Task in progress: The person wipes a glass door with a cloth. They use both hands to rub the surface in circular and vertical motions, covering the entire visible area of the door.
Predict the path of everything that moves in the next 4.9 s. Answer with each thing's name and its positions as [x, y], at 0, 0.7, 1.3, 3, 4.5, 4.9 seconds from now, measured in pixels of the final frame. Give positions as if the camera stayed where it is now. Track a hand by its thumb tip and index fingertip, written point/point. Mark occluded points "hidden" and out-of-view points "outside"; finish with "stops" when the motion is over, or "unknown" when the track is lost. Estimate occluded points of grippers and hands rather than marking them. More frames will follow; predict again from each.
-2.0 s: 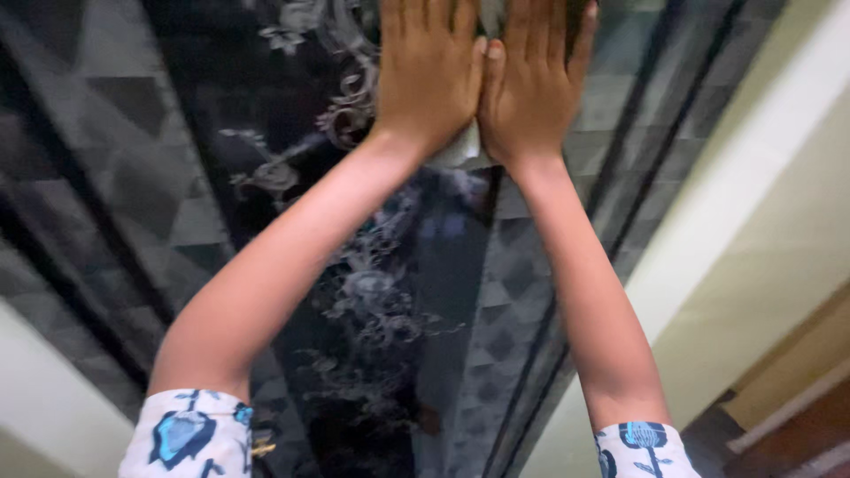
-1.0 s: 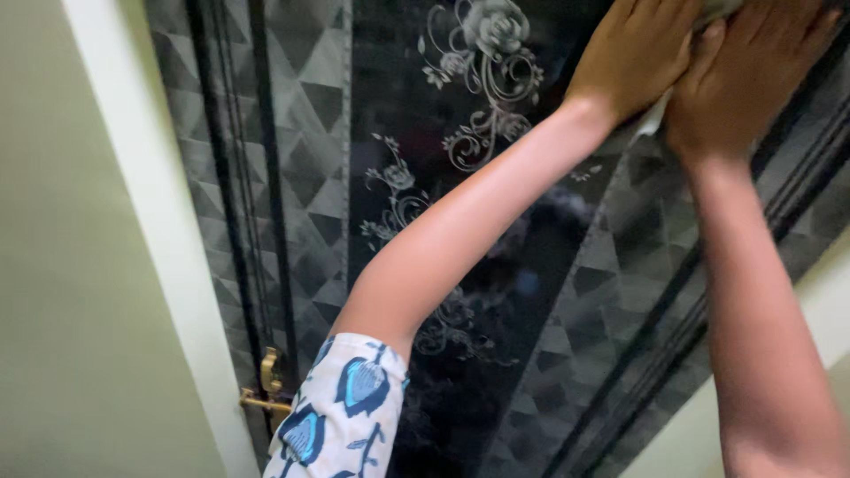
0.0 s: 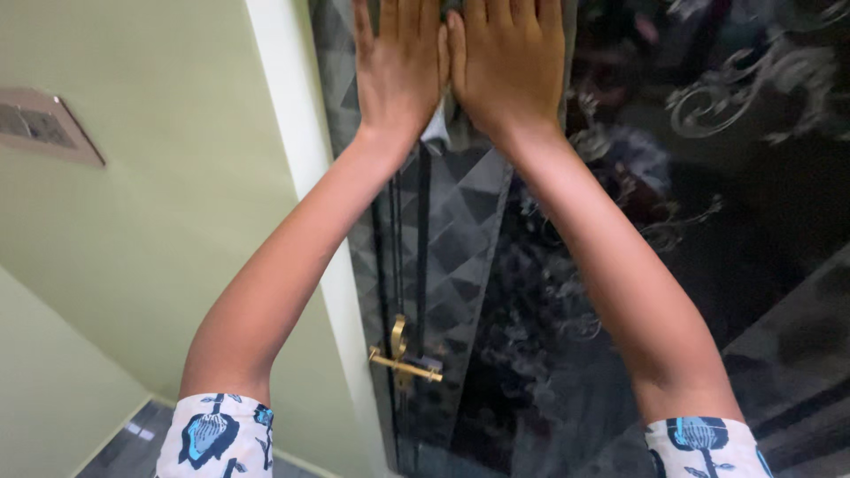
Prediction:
grey cleaning cloth: [449, 73] [394, 328] [407, 372] [666, 398] [754, 410] [706, 428]
left hand: [443, 31]/outside [386, 339]/[368, 310] [395, 397]/[395, 368] [680, 398]/[692, 387] [775, 427]/[775, 410] [711, 449]/[716, 435]

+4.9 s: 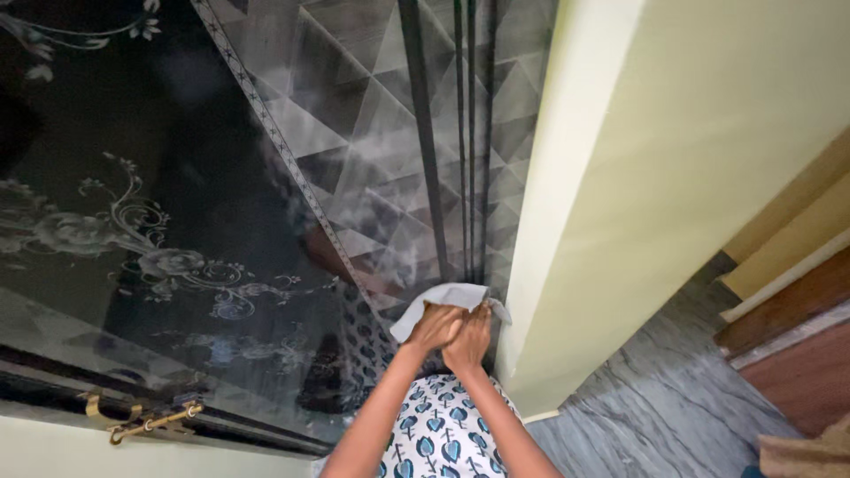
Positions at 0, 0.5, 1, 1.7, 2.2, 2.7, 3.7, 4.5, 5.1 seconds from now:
grey cleaning cloth: [449, 305] [483, 149] [462, 286] [466, 245] [477, 131] [460, 296] [459, 91] [455, 241] [499, 93]
left hand: [460, 319]/[465, 302] [504, 170]/[504, 109] [475, 289]/[482, 263] [489, 238]/[531, 210] [540, 128]/[589, 43] [483, 301]/[523, 286] [512, 68]/outside [500, 235]/[543, 201] [532, 75]/outside
right hand: [444, 321]/[468, 301] [475, 196]/[517, 170] [469, 302]/[504, 286] [467, 277]/[510, 249] [500, 163]/[554, 110] [467, 308]/[498, 290] [444, 112]/[514, 38] [450, 248]/[507, 219] [459, 149]/[530, 71]

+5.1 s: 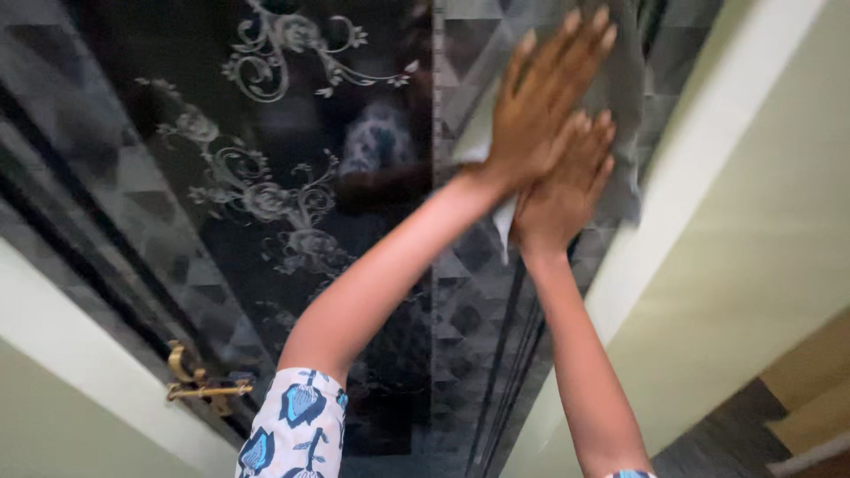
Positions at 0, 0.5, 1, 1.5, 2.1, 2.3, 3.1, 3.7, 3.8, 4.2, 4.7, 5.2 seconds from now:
grey cleaning cloth: [564, 126] [479, 118] [230, 102] [51, 151] [165, 306] [173, 300] [106, 198] outside outside [121, 272] [162, 351] [201, 352]
left hand: [585, 114]/[594, 43] [495, 109]/[503, 40] [220, 70]/[187, 11] [15, 133]/outside [156, 304]/[129, 280] [176, 321]/[154, 295] [66, 193]/[39, 166] [10, 121]/outside [21, 146]/outside [144, 324]/[97, 297] [179, 383]/[146, 361] [204, 389]/[178, 357]
right hand: [533, 160]/[585, 121] [459, 158]/[506, 115] [210, 130]/[240, 72] [64, 185]/[46, 138] [174, 325]/[162, 299] [155, 305]/[156, 278] [120, 236]/[123, 210] outside outside [67, 281]/[101, 247] [132, 361]/[153, 328] [183, 348]/[223, 326]

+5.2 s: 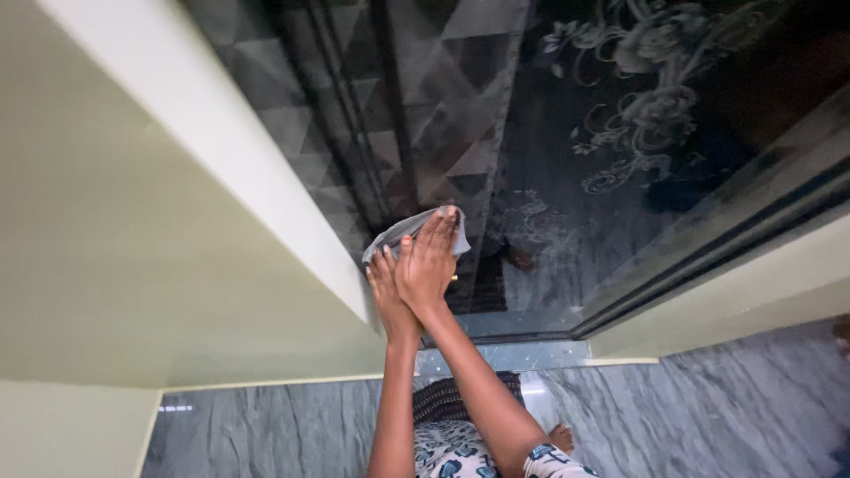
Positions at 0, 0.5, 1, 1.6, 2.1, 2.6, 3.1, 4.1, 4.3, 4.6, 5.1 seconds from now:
grey cleaning cloth: [417, 239] [523, 223] [553, 207] [558, 211] [734, 87] [607, 153] [647, 154] [713, 51] outside [549, 5] [544, 187]
left hand: [421, 274]/[389, 246] [501, 257]/[491, 232] [526, 228]/[514, 210] [556, 218]/[544, 204] [716, 95]/[729, 55] [598, 159]/[573, 136] [618, 160]/[602, 137] [674, 58]/[676, 3] outside [523, 13]/outside [538, 189]/[517, 168]
right hand: [405, 238]/[443, 211] [537, 207]/[586, 195] [568, 210]/[614, 198] [574, 215]/[605, 197] [756, 83]/[844, 50] [601, 170]/[619, 130] [641, 170]/[679, 137] [719, 39]/outside outside [536, 5]/outside [546, 187]/[572, 161]

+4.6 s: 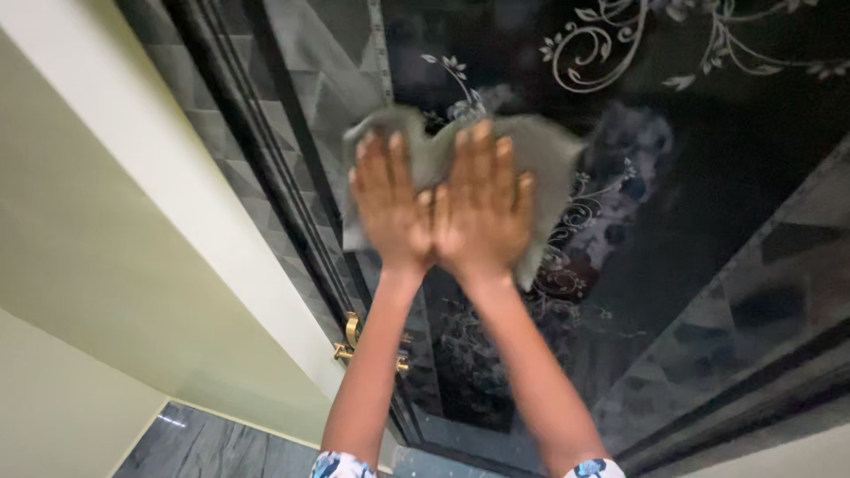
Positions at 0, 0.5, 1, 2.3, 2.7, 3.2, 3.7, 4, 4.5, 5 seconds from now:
grey cleaning cloth: [454, 186] [503, 325] [678, 307] [389, 220] [387, 281] [421, 316] [568, 357] [679, 389] [747, 402] [717, 404]
left hand: [433, 188]/[396, 141] [499, 324]/[480, 299] [647, 312]/[659, 285] [375, 220]/[338, 193] [372, 286]/[342, 274] [421, 316]/[379, 297] [577, 361]/[544, 336] [674, 391]/[655, 367] [727, 403]/[717, 382] [699, 408]/[697, 385]
right hand: [443, 185]/[472, 133] [505, 325]/[530, 306] [683, 304]/[749, 294] [380, 220]/[384, 172] [372, 284]/[368, 252] [421, 317]/[418, 292] [591, 365]/[600, 347] [698, 394]/[729, 370] [756, 410]/[801, 396] [736, 412]/[797, 406]

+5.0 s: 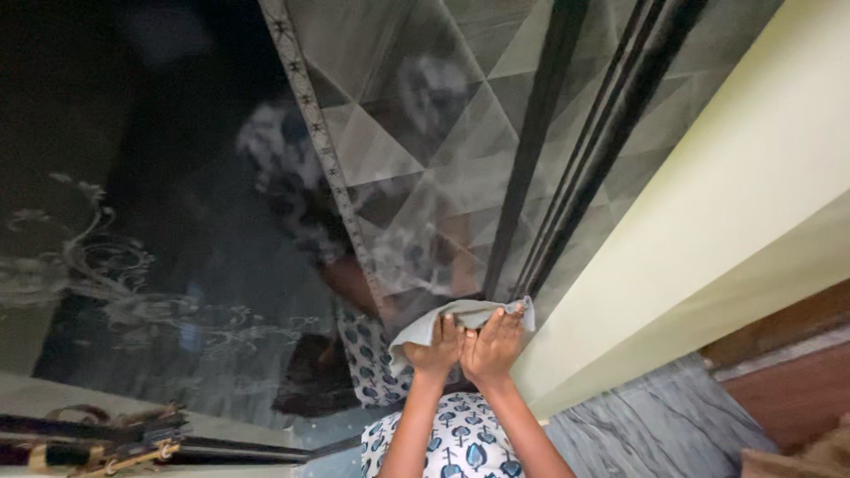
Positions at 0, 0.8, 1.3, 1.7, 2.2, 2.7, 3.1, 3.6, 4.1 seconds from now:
grey cleaning cloth: [460, 325] [411, 264] [227, 317] outside outside outside outside [6, 472] [108, 454]
left hand: [461, 328]/[445, 313] [404, 275]/[376, 236] [230, 321]/[184, 277] [13, 371]/outside outside outside outside [53, 451]/outside [131, 444]/[45, 445]
right hand: [469, 329]/[503, 308] [392, 283]/[490, 221] [186, 330]/[256, 245] outside outside outside outside outside [114, 470]/[104, 431]

